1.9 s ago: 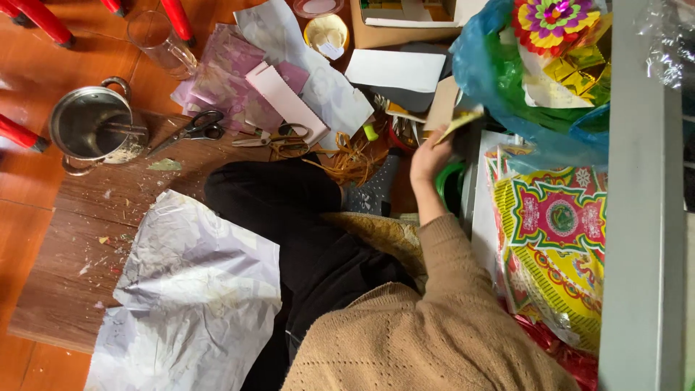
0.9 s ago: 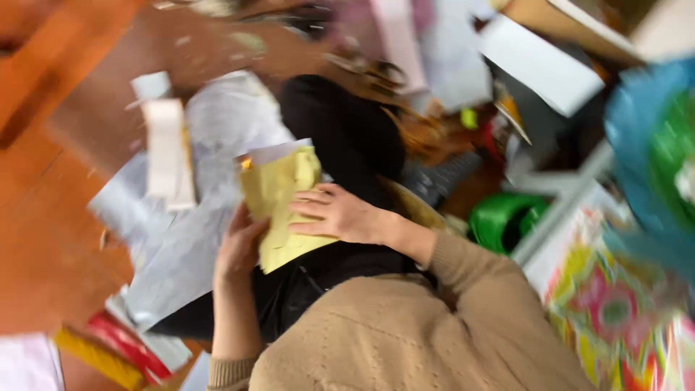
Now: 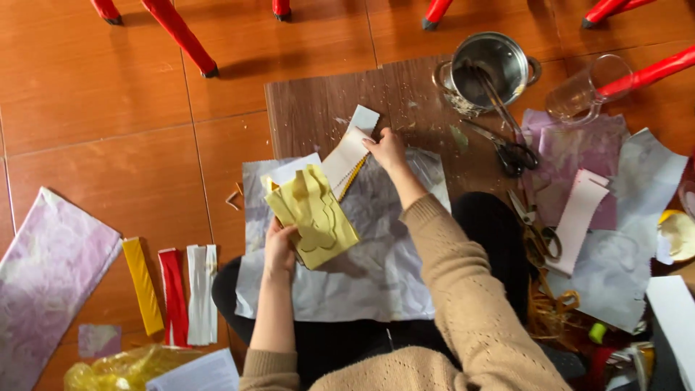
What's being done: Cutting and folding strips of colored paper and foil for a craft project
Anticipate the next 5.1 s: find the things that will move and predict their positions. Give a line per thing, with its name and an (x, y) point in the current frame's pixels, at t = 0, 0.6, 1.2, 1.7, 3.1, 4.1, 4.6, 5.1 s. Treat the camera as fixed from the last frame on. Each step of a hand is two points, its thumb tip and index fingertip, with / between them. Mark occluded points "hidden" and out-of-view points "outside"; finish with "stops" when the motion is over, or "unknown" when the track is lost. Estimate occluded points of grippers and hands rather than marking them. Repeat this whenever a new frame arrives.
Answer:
stack of yellow paper cutouts: (313, 216) (310, 214) (292, 204) (305, 210) (362, 222) stops
pale blue-gray foil paper strip: (363, 122) (347, 130) (387, 121) (527, 254) (338, 295) (371, 259) (358, 237) (346, 216)
cream-backed gold foil strips: (345, 162) (350, 178) (381, 181) (544, 297) hidden hidden hidden hidden
left hand: (301, 228)/(289, 205) (299, 225)/(292, 203) (287, 219)/(277, 194) (296, 228)/(291, 204) (318, 276)/(322, 243) (374, 291)/(371, 288) unknown
right hand: (362, 142)/(380, 135) (348, 136)/(356, 130) (390, 157)/(396, 141) (554, 271)/(539, 266) outside (589, 210)/(579, 200) unknown

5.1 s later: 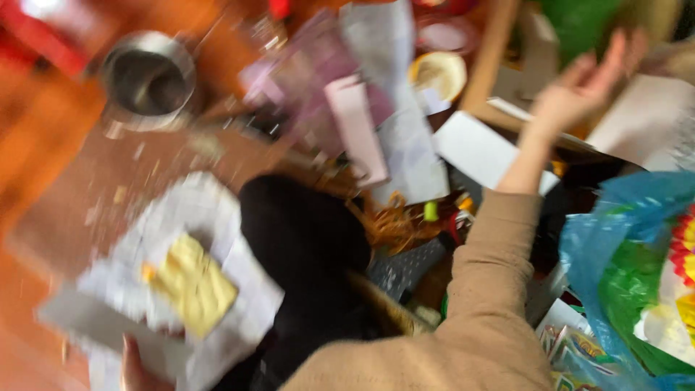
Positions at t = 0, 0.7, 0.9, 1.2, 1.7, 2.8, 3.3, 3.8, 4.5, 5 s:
pale blue-gray foil paper strip: (114, 329) outside outside outside outside outside outside outside outside outside
black pinking shears: (252, 117) (252, 117) (252, 117) (231, 129) outside outside outside outside outside outside
left hand: (120, 345)/(137, 324) outside outside outside/(93, 373) outside outside outside outside outside outside
right hand: (582, 64)/(610, 43) (298, 156)/(293, 154) (280, 131)/(273, 124) (259, 139)/(240, 120) outside outside outside outside outside outside

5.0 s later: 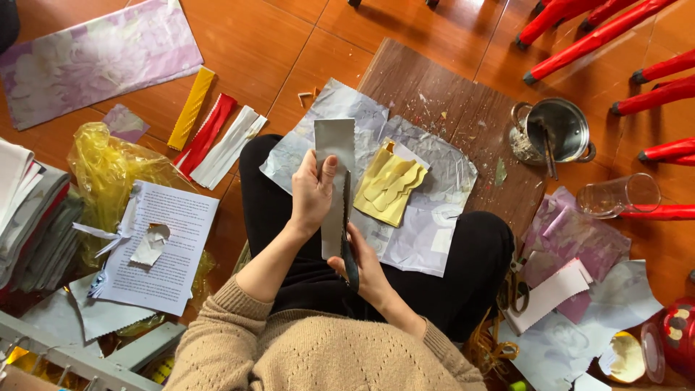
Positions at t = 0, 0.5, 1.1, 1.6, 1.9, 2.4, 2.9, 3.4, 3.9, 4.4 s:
pale blue-gray foil paper strip: (336, 185) (346, 203) (349, 210) (357, 213) (361, 194) (349, 161) (321, 121) (273, 100) (293, 114) (296, 114)
black pinking shears: (349, 237) (355, 229) (359, 230) (372, 217) (371, 198) (373, 194) (368, 197) (333, 231) stops
left hand: (331, 159)/(328, 168) (342, 176)/(342, 183) (344, 173)/(345, 190) (359, 178)/(355, 193) (364, 156)/(357, 172) (341, 148)/(342, 161) (316, 137)/(322, 151) (270, 120)/(282, 134) (293, 135)/(298, 148) (295, 135)/(300, 146)
right hand: (323, 259)/(338, 218) (328, 247)/(344, 208) (329, 247)/(345, 207) (344, 226)/(362, 193) (353, 207)/(359, 181) (352, 213)/(367, 181) (350, 219)/(368, 187) (323, 265)/(324, 211) (317, 257)/(328, 207) (315, 255)/(327, 206)

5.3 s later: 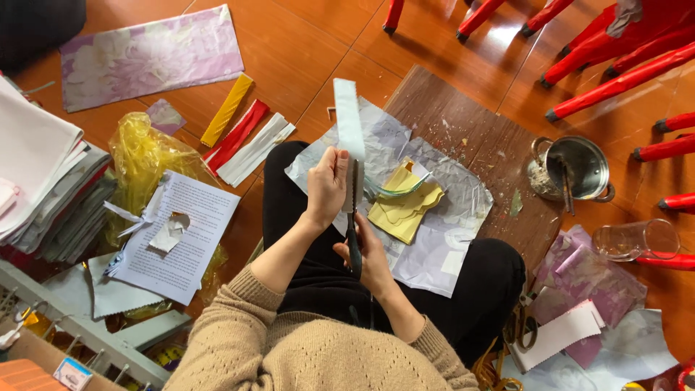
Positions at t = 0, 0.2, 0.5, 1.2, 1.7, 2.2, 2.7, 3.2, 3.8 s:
pale blue-gray foil paper strip: (350, 141) (347, 142) (350, 140) (361, 167) (349, 176) (356, 196) (362, 208) (370, 207) (362, 190)
black pinking shears: (354, 225) (354, 224) (353, 225) (361, 220) (354, 226) (360, 224) (368, 214) (378, 209) (389, 207)
left hand: (344, 152)/(343, 167) (340, 145)/(341, 161) (342, 138)/(340, 152) (352, 162)/(350, 175) (345, 135)/(342, 150) (353, 148)/(352, 163) (366, 148)/(364, 162) (377, 149)/(376, 163) (352, 122)/(360, 145)
right hand: (332, 246)/(351, 212) (333, 247)/(352, 213) (334, 248)/(351, 211) (338, 242)/(356, 206) (335, 252)/(352, 215) (335, 243)/(355, 207) (343, 234)/(365, 200) (353, 222)/(374, 193) (380, 225)/(379, 196)

